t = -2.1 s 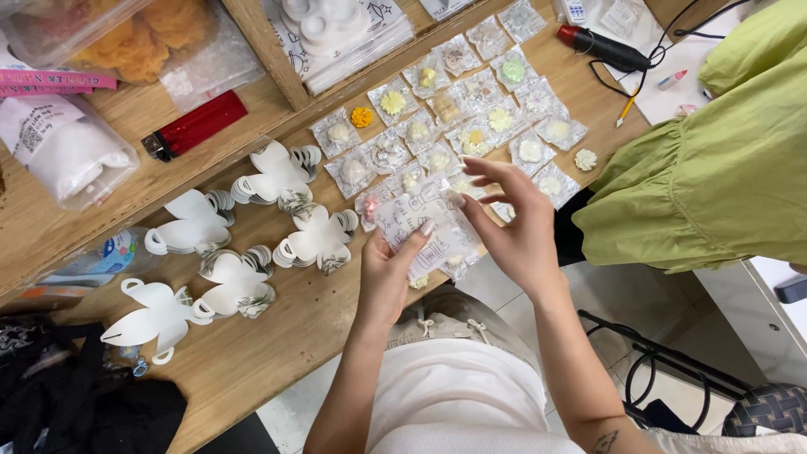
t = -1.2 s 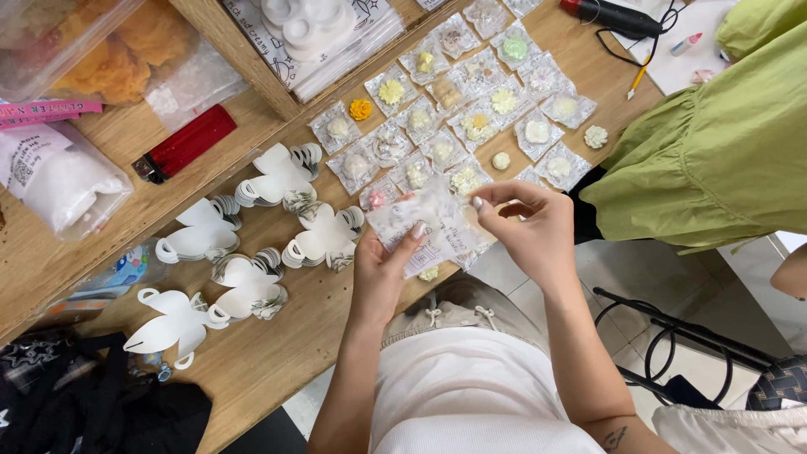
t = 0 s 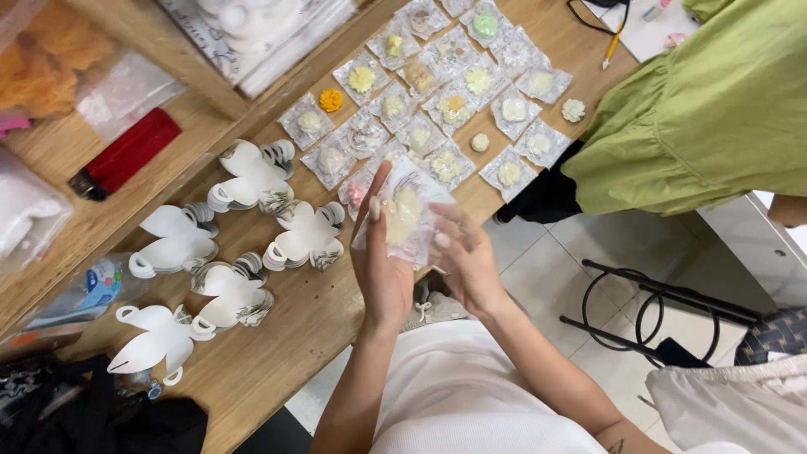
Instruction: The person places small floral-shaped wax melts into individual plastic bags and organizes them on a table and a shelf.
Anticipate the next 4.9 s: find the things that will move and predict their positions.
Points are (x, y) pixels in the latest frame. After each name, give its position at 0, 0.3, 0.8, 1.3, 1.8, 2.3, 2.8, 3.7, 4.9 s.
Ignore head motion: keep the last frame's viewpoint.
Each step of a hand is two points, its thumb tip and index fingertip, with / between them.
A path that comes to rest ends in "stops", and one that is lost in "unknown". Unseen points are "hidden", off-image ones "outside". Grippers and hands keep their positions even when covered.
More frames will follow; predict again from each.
printed plastic bag: (401, 212) (385, 217) (318, 247) (328, 252) (326, 251) (349, 241) (382, 236) (485, 152) (442, 134)
cream daisy wax melt: (402, 217) (456, 216) (480, 200) (477, 204) stops
left hand: (371, 207)/(383, 168) (348, 212)/(354, 178) (278, 249)/(286, 227) (287, 250)/(298, 226) (284, 250)/(296, 228) (302, 239)/(323, 216) (365, 219)/(374, 190) (442, 241)/(459, 162) (421, 91)/(436, 64)
right hand: (441, 240)/(440, 214) (434, 239)/(428, 220) (472, 209)/(474, 205) (478, 210)/(483, 207) (465, 237)/(466, 238) (476, 206)/(478, 209) (400, 217)/(416, 210) (583, 206)/(586, 179) (549, 89)/(557, 6)

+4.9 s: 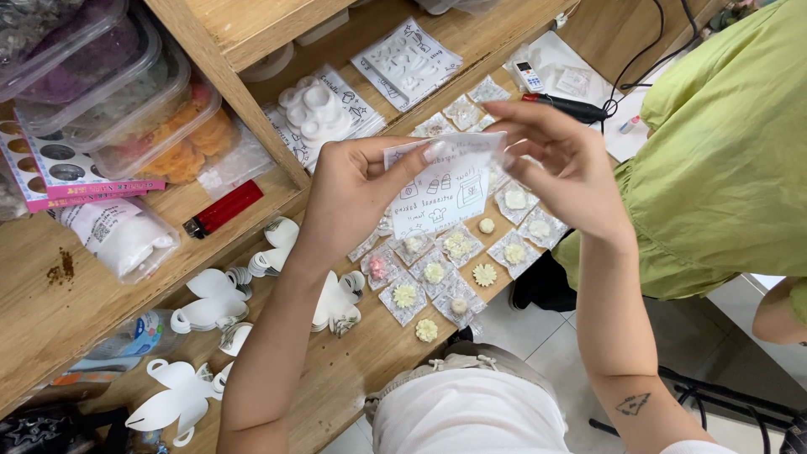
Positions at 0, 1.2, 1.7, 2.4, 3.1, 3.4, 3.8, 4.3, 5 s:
printed plastic bag: (441, 184) (431, 261) (463, 312) (471, 304) (456, 259) (429, 232) (469, 271) (410, 214) (401, 26)
left hand: (426, 157)/(435, 146) (393, 221)/(391, 224) (470, 292)/(463, 285) (459, 278)/(455, 281) (450, 219)/(459, 234) (478, 252)/(467, 289) (382, 276)/(407, 267) (377, 231)/(389, 248) (410, 98)/(386, 69)
right hand: (502, 154)/(497, 112) (440, 236)/(451, 228) (479, 287)/(488, 282) (494, 280)/(501, 277) (515, 189)/(516, 201) (475, 192)/(476, 185) (464, 211)/(455, 198) (446, 219)/(452, 212) outside

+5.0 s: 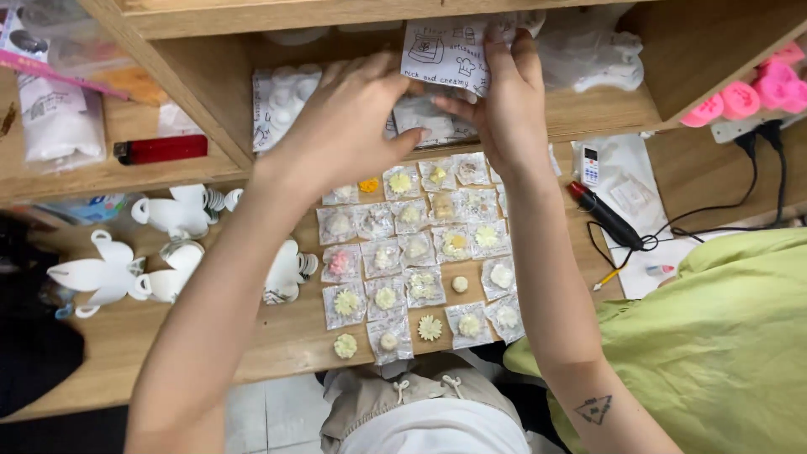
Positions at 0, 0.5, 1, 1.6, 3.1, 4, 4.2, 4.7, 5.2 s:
printed plastic bag: (454, 53) (459, 69) (474, 74) (441, 84) (432, 94) hidden hidden hidden hidden
flat white silicone mold: (431, 120) (432, 109) (417, 52) hidden hidden (439, 81) (437, 87) (445, 91) (432, 88)
left hand: (415, 131)/(410, 90) (433, 135)/(433, 75) (412, 74)/(403, 31) (393, 35)/(373, 25) (412, 57)/(428, 33) (437, 115)/(445, 75) (440, 124)/(436, 86) (436, 138)/(428, 80) (433, 137)/(434, 46)
right hand: (496, 34)/(488, 24) (507, 45)/(499, 34) (514, 57)/(503, 59) (468, 65)/(473, 60) (443, 81)/(456, 71) (458, 81)/(454, 63) (456, 78)/(465, 67) (501, 60)/(495, 40) (489, 76)/(477, 55)

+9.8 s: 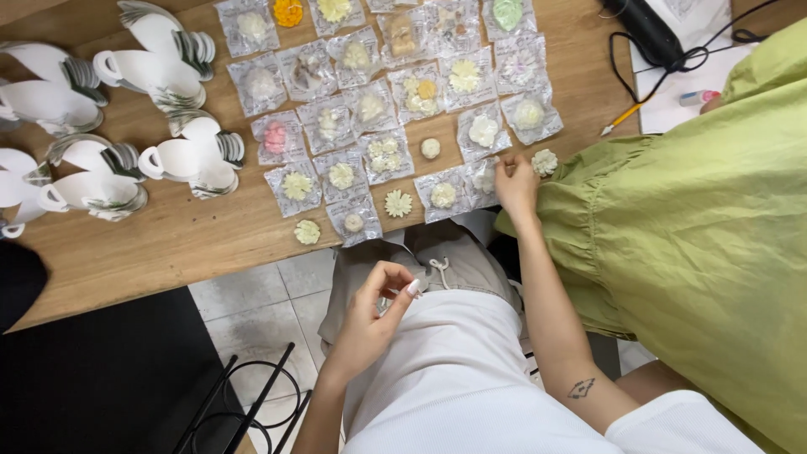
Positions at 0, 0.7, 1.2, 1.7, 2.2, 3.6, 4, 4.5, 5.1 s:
white flower wax melt: (483, 130) (483, 130) (483, 130) (483, 130) (483, 130) (435, 108) (289, 180) (127, 274) (37, 320)
printed plastic bag: (483, 132) (483, 132) (483, 132) (483, 132) (483, 132) (445, 102) (308, 162) (166, 249) (83, 286)
left hand: (414, 287)/(410, 285) (343, 306)/(343, 301) (282, 322)/(283, 316) (244, 322)/(243, 326) (292, 212)/(273, 194) (358, 169)/(351, 135) (238, 167)/(291, 164) (47, 261)/(108, 246) outside/(24, 292)
right hand: (498, 162)/(503, 163) (511, 157)/(517, 157) (377, 194)/(386, 190) (485, 170)/(504, 165) (513, 157)/(516, 159) (483, 133)/(476, 129) (356, 193)/(342, 195) (209, 294)/(210, 292) (59, 298)/(72, 266)

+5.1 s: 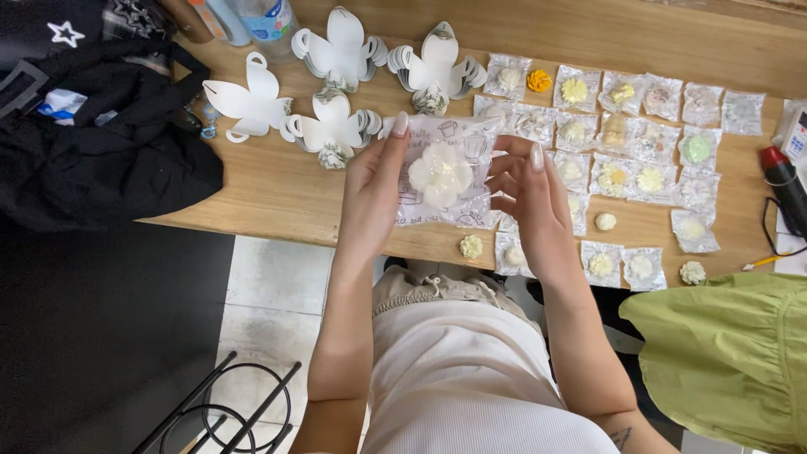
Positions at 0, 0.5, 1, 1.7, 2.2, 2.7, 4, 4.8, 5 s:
white flower wax melt: (440, 174) (459, 194) (471, 206) hidden hidden hidden (490, 234) (545, 242) (614, 230)
printed plastic bag: (444, 170) (462, 191) (474, 205) (499, 206) (502, 206) (506, 205) (489, 239) (536, 241) (535, 223)
left hand: (403, 127)/(432, 151) (462, 216)/(455, 158) (455, 214)/(459, 186) (496, 216)/(508, 210) (498, 219)/(515, 213) (481, 207)/(500, 197) (483, 241)/(485, 214) (521, 219)/(513, 233) (525, 200)/(523, 209)
right hand: (531, 159)/(498, 147) (481, 202)/(485, 177) (499, 217)/(515, 173) (549, 229)/(549, 207) (537, 252)/(535, 232) (536, 247)/(544, 233) (511, 249)/(503, 225) (572, 250)/(566, 246) (631, 237)/(620, 242)

